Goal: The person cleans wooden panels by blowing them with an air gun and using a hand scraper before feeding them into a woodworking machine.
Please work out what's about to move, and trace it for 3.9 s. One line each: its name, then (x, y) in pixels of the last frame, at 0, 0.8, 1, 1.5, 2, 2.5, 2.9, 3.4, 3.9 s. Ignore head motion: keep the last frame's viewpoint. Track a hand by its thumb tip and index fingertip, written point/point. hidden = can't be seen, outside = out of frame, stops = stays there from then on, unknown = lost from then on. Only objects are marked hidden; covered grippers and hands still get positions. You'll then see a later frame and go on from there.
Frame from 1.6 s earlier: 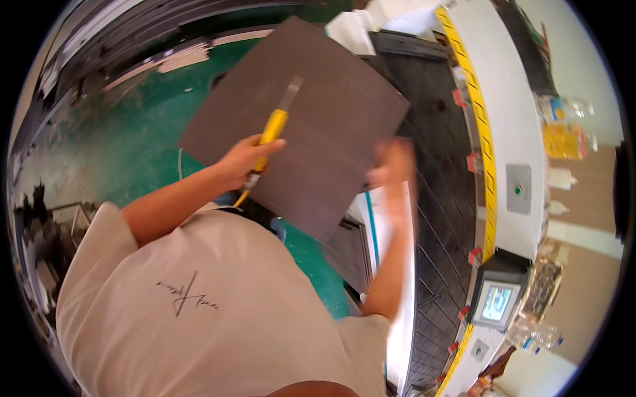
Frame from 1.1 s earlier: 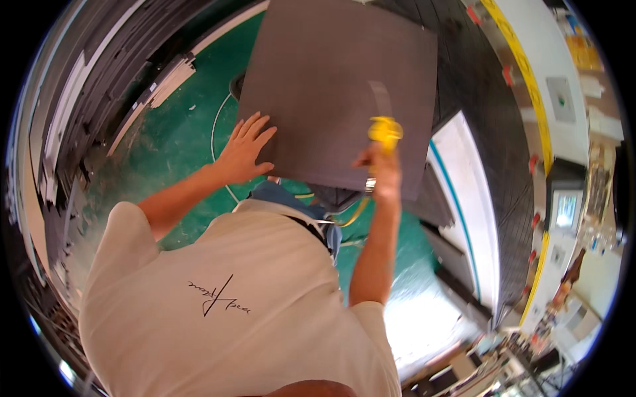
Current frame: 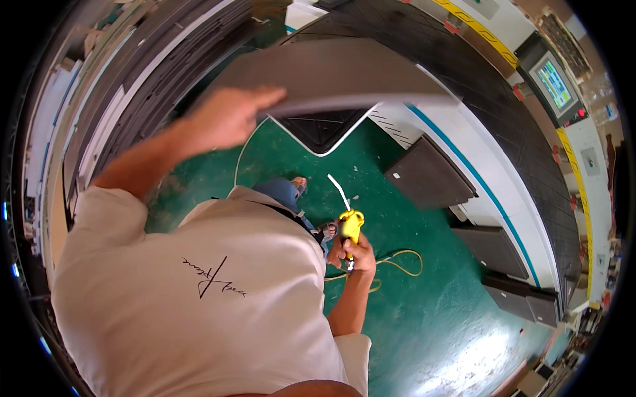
dark brown wooden panel: (323, 77) (298, 52) (313, 73) (306, 58) (340, 53) (388, 68) (405, 61) (414, 40) (412, 31)
yellow air gun with hose: (350, 225) (335, 169) (377, 133) (356, 36) (321, 66) (454, 188) (492, 140) (455, 91) (486, 36)
left hand: (253, 112)/(280, 86) outside (245, 29)/(236, 39) (244, 72)/(239, 63) (289, 90)/(283, 55) (366, 127)/(361, 91) (382, 116)/(377, 82) (401, 92)/(395, 63) (410, 81)/(403, 55)
right hand: (347, 241)/(336, 220) (332, 176)/(327, 172) (363, 136)/(364, 140) (351, 40)/(360, 46) (324, 70)/(333, 74) (452, 194)/(451, 195) (484, 143)/(482, 144) (462, 108)/(451, 96) (478, 48)/(478, 40)

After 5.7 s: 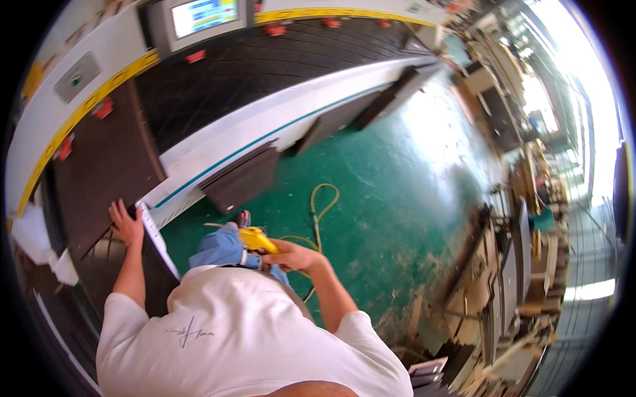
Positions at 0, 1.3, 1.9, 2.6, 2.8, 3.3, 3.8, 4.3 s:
yellow air gun with hose: (256, 240) (220, 222) (228, 233) (233, 227) (235, 229) (235, 234) (252, 214) (244, 232)
right hand: (264, 259)/(258, 250) (230, 228)/(223, 237) (240, 234)/(231, 235) (244, 231)/(238, 241) (246, 234)/(241, 243) (247, 237)/(247, 251) (261, 221)/(246, 225) (258, 232)/(247, 238)

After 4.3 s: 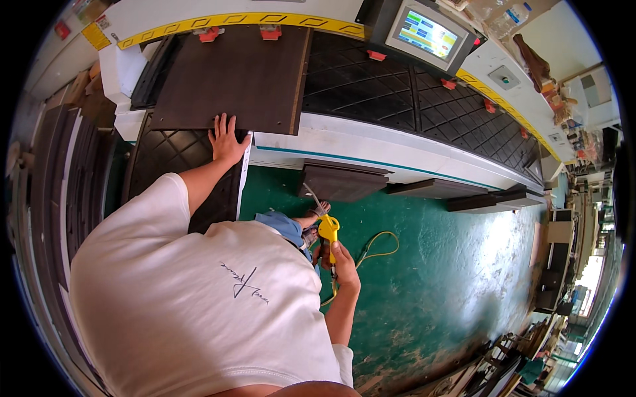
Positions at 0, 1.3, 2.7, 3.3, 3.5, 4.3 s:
yellow air gun with hose: (328, 229) (376, 230) (331, 233) (360, 229) (356, 232) (328, 233)
right hand: (341, 239)/(325, 235) (375, 238)/(363, 225) (340, 242)/(324, 241) (361, 238)/(347, 227) (357, 242)/(342, 233) (332, 242)/(314, 237)

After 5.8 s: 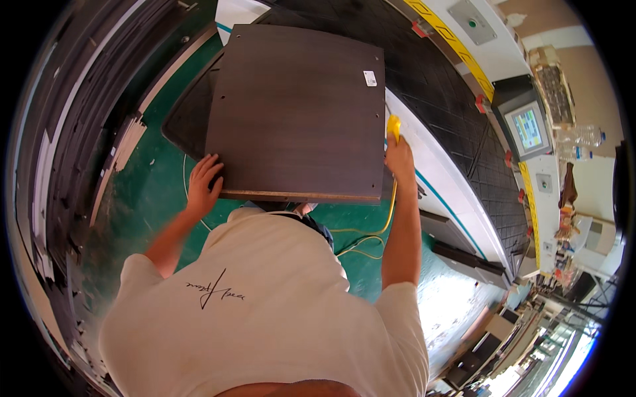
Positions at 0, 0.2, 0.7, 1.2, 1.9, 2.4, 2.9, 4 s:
dark brown wooden panel: (298, 111) (300, 109) (298, 110) (300, 111) (310, 114) (363, 104) (347, 78) (352, 46)
yellow air gun with hose: (394, 128) (402, 91) (412, 131) (412, 214) (402, 171) (393, 190) (389, 175) (372, 208)
left hand: (220, 180)/(223, 166) (219, 168)/(213, 155) (215, 169)/(210, 159) (214, 168)/(210, 158) (229, 168)/(224, 156) (287, 75)/(285, 63) (300, 151)/(295, 126) (347, 88)/(342, 56)
right hand: (392, 132)/(392, 141) (400, 94)/(404, 103) (412, 139)/(413, 150) (415, 223)/(416, 230) (385, 186)/(387, 176) (370, 190)/(374, 183) (380, 179)/(380, 180) (355, 217)/(355, 217)

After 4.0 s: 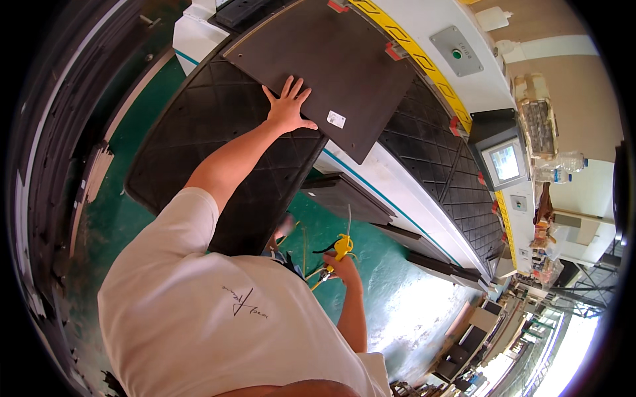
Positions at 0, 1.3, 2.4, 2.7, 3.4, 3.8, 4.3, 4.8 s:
yellow air gun with hose: (342, 247) (448, 89) (365, 214) (334, 222) (318, 192) (323, 187) (359, 229) (342, 234)
right hand: (325, 258)/(325, 255) (434, 93)/(434, 86) (368, 225)/(354, 215) (337, 238)/(318, 230) (318, 209)/(314, 209) (325, 204)/(323, 196) (350, 239)/(343, 238) (340, 248)/(332, 243)

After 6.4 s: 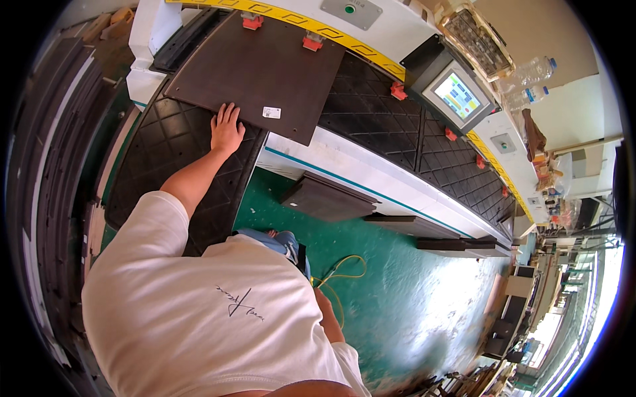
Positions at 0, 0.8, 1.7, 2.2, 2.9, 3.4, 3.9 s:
yellow air gun with hose: hidden (313, 275) (357, 254) (367, 264) (334, 265) stops
right hand: (308, 285)/(307, 291) (310, 278)/(309, 283) (346, 265)/(336, 259) (359, 272)/(349, 263) (334, 278)/(322, 273) (330, 276)/(317, 271) (337, 273)/(325, 268)

